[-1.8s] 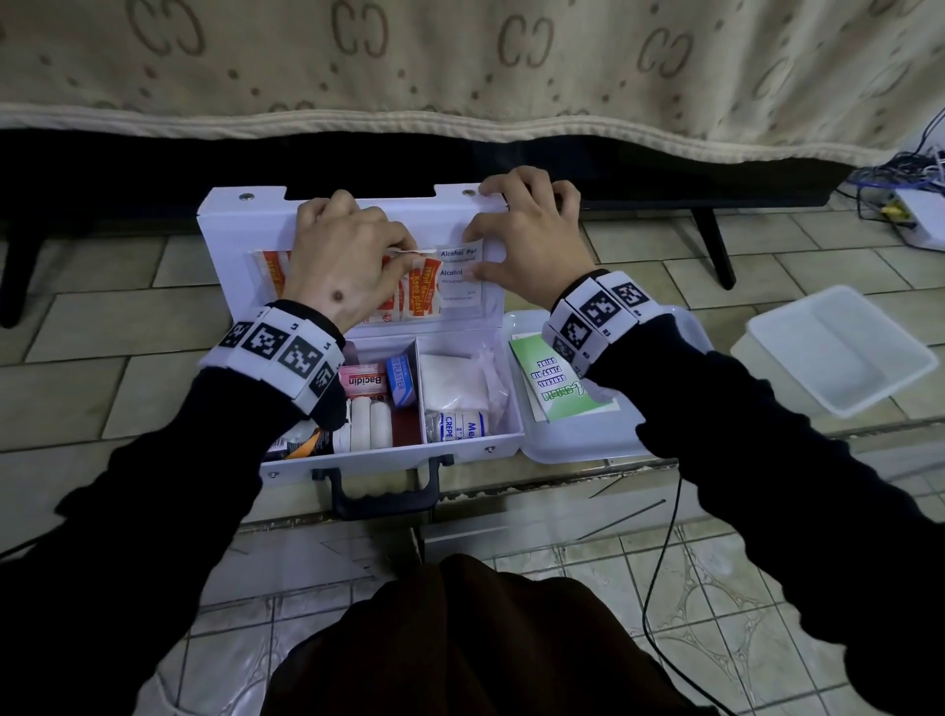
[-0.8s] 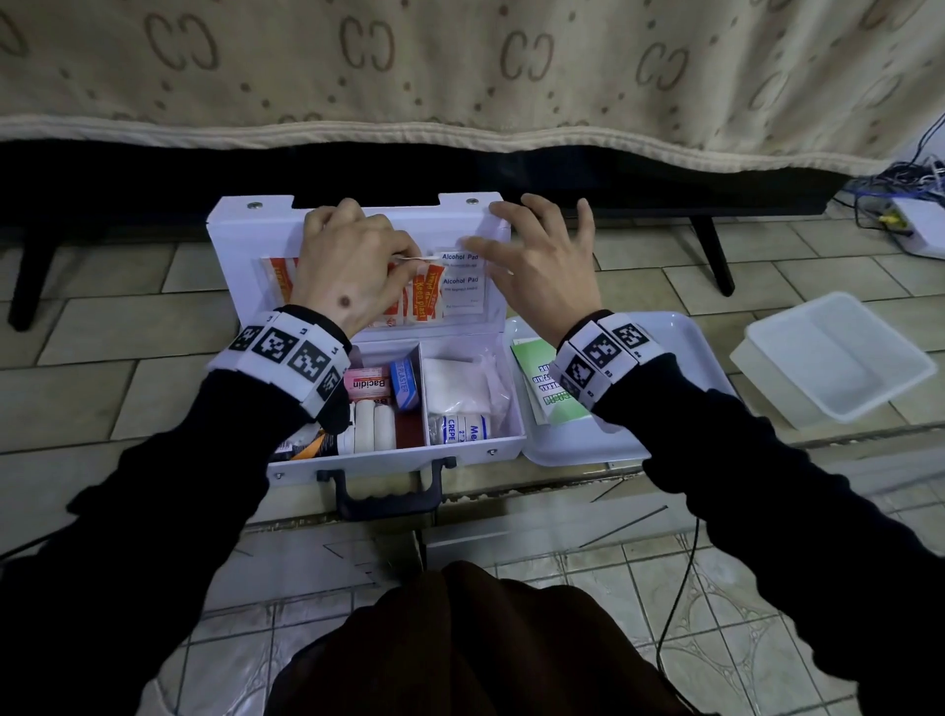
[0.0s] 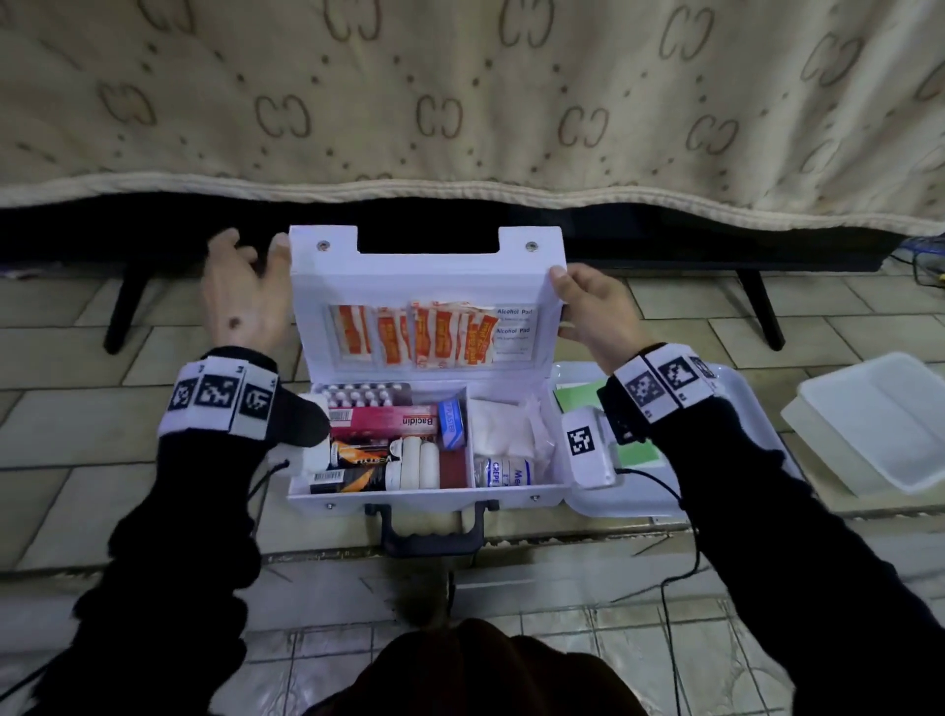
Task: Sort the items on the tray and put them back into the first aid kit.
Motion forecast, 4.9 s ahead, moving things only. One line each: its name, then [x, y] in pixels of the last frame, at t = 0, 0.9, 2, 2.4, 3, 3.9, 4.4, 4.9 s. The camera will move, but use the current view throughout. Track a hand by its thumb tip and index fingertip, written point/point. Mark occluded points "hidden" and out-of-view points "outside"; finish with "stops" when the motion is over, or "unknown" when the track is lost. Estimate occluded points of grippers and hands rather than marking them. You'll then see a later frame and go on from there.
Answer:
green first aid guide booklet: [598, 418] [596, 424] [586, 247] [593, 246] [493, 175] [485, 298] [491, 311] [493, 320]
left hand: [280, 234]/[254, 239] [298, 240]/[298, 254] [442, 312]/[422, 253] [444, 337]/[437, 295] [425, 328]/[434, 295] [413, 315]/[433, 287] [411, 312]/[429, 284] [323, 252]/[292, 248]
right hand: [550, 268]/[540, 291] [589, 444]/[633, 422] [585, 248]/[564, 247] [593, 249]/[569, 244] [517, 195]/[517, 184] [503, 272]/[503, 265] [510, 268]/[492, 267] [521, 291]/[507, 283]

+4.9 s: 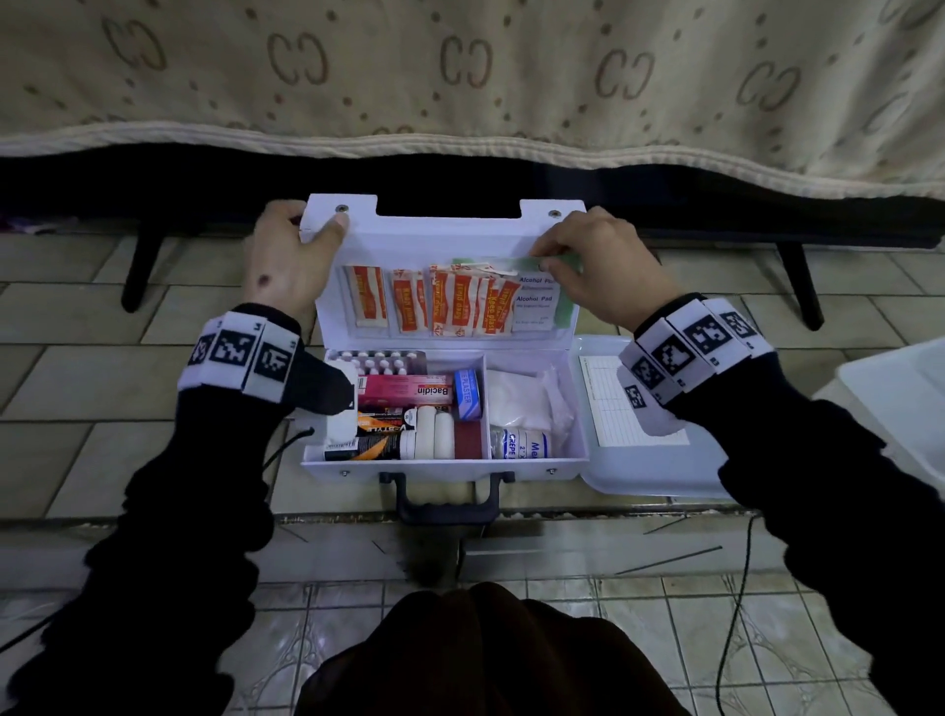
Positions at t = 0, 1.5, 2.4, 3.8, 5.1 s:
white first aid kit: [446, 348] [454, 349] [447, 349] [449, 349] [441, 417]
green first aid guide booklet: [517, 286] [534, 272] [534, 272] [534, 272] hidden
white lined record card: [628, 406] [422, 92] [340, 137] [311, 286] hidden
left hand: [340, 210]/[308, 205] [349, 254]/[343, 253] [350, 257]/[345, 255] [301, 227]/[294, 205] [226, 292]/[271, 360]
right hand: [547, 257]/[532, 248] [513, 97]/[511, 80] [447, 142]/[444, 130] [361, 234]/[352, 228] [650, 300]/[574, 365]

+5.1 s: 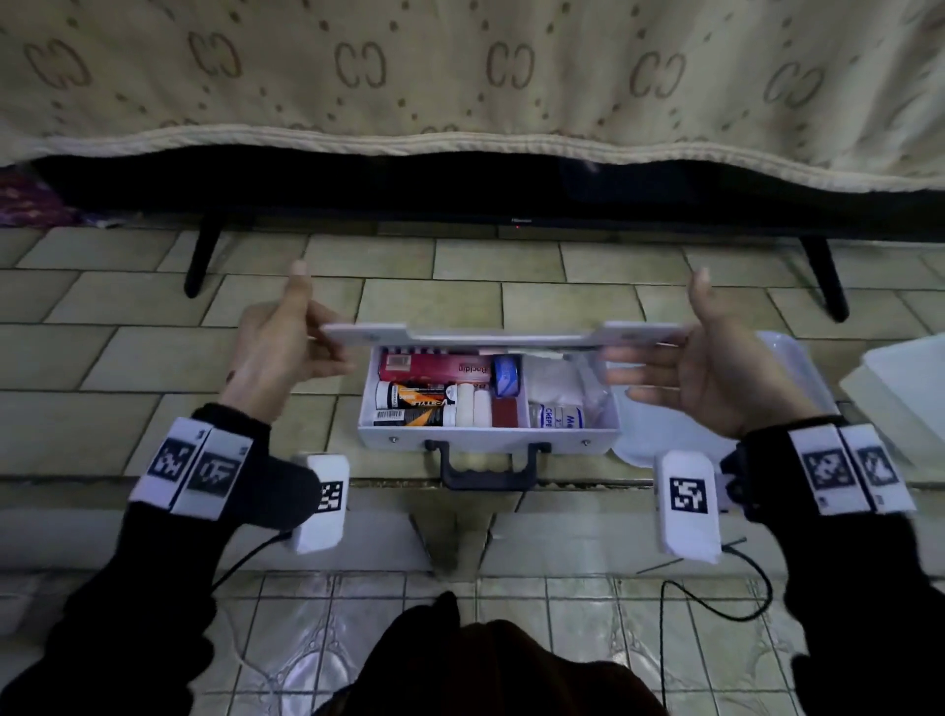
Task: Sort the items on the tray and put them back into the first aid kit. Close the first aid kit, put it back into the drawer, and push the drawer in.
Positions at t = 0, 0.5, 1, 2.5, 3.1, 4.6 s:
white first aid kit: [490, 381] [488, 398] [488, 394] [488, 388] [491, 383] [467, 383]
white drawer: [694, 543] [694, 543] [694, 543] [694, 543] [694, 543] [716, 545]
left hand: [302, 265]/[338, 328] [373, 428]/[351, 419] [381, 442]/[366, 392] [387, 444]/[371, 408] [425, 419]/[408, 363] [587, 367]/[563, 326]
right hand: [685, 275]/[612, 337] [603, 433]/[616, 413] [600, 433]/[599, 395] [574, 447]/[593, 413] [570, 443]/[595, 395] [689, 518]/[665, 524]

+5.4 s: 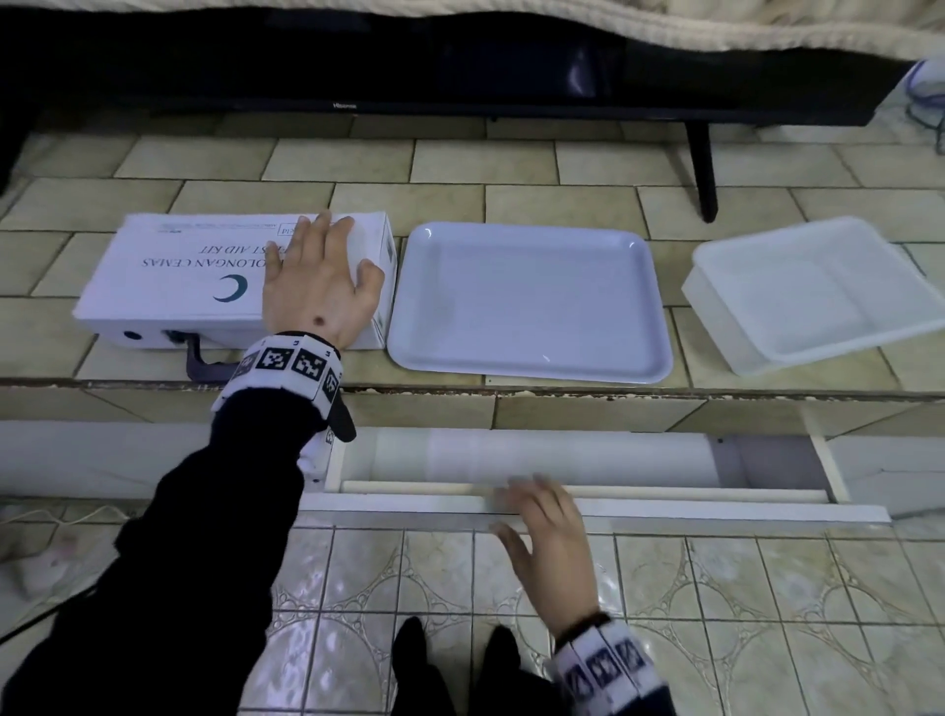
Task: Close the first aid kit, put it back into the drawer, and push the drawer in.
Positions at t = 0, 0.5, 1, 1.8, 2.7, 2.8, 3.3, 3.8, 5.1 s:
white first aid kit: [236, 281] [236, 281] [236, 281] [241, 271] [223, 284] [211, 291] [178, 295] [182, 315] [469, 485]
white drawer: [583, 480] [579, 495] [582, 523] [570, 515] stops
left hand: [358, 259]/[339, 216] [358, 259]/[339, 217] [360, 259]/[338, 217] [226, 280]/[138, 272] [228, 371]/[232, 292] [177, 388]/[200, 313] outside/[34, 295] [40, 345]/[51, 386] [396, 495]/[363, 496]
right hand: [487, 530]/[490, 501] [497, 541]/[507, 509] [496, 620]/[506, 576] [301, 267]/[302, 239] [278, 265]/[225, 229] [269, 287]/[228, 237] [221, 229]/[243, 201] [273, 263]/[318, 293] [544, 490]/[580, 498]

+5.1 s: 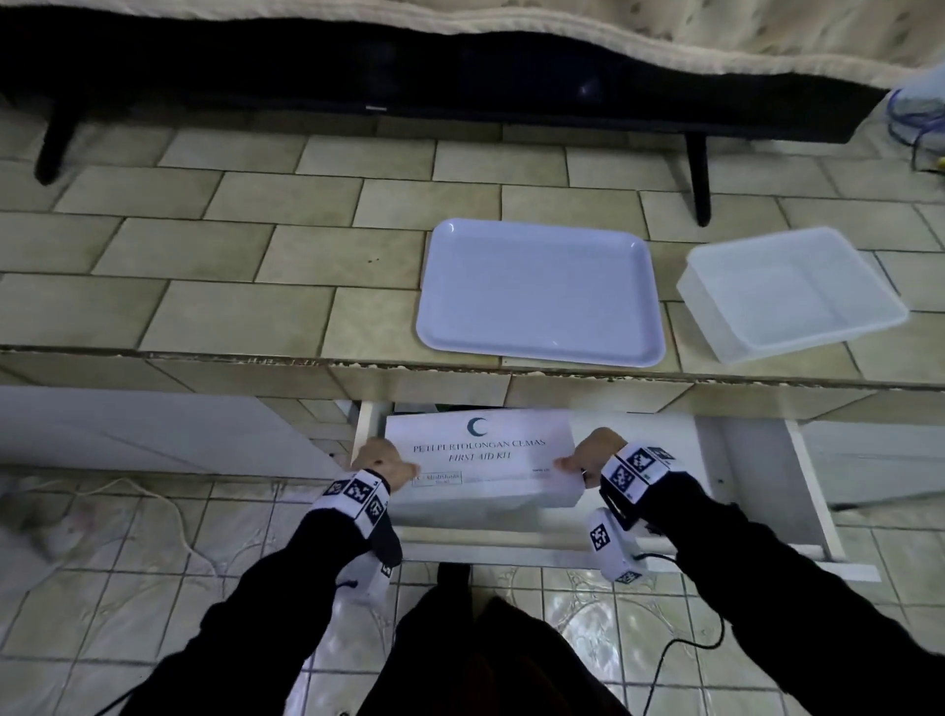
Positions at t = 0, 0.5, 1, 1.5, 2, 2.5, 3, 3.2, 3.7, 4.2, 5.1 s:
white first aid kit: [480, 458] [470, 480] [466, 483] [497, 484] [497, 484] [497, 484] [497, 484] [497, 484] [497, 484] [497, 484] hidden
white drawer: [598, 495] [598, 495] [598, 495] [598, 495] [598, 495] [598, 495] [598, 495] [598, 495] [598, 495] [574, 491] [565, 443]
translucent white plastic container: [790, 294] [790, 294] [790, 294] [783, 296] [762, 291] [709, 494] [660, 475] [657, 490] [656, 490] [663, 491] hidden
left hand: [416, 463]/[385, 463] [405, 487]/[390, 485] [441, 484]/[423, 483] [585, 342]/[588, 318] [585, 343]/[580, 324] [588, 339]/[578, 331] [583, 336]/[559, 334] [586, 336]/[563, 329] [586, 340]/[573, 327] [593, 340]/[582, 323] [592, 343]/[587, 325]
right hand: [547, 462]/[580, 468] [552, 505]/[561, 504] [566, 454]/[565, 451] [844, 311]/[880, 326] [848, 287]/[861, 316] [803, 464]/[801, 470] [721, 465]/[733, 456] [700, 478]/[697, 471] [677, 480]/[678, 473] [578, 561]/[598, 580] [576, 424]/[564, 425]

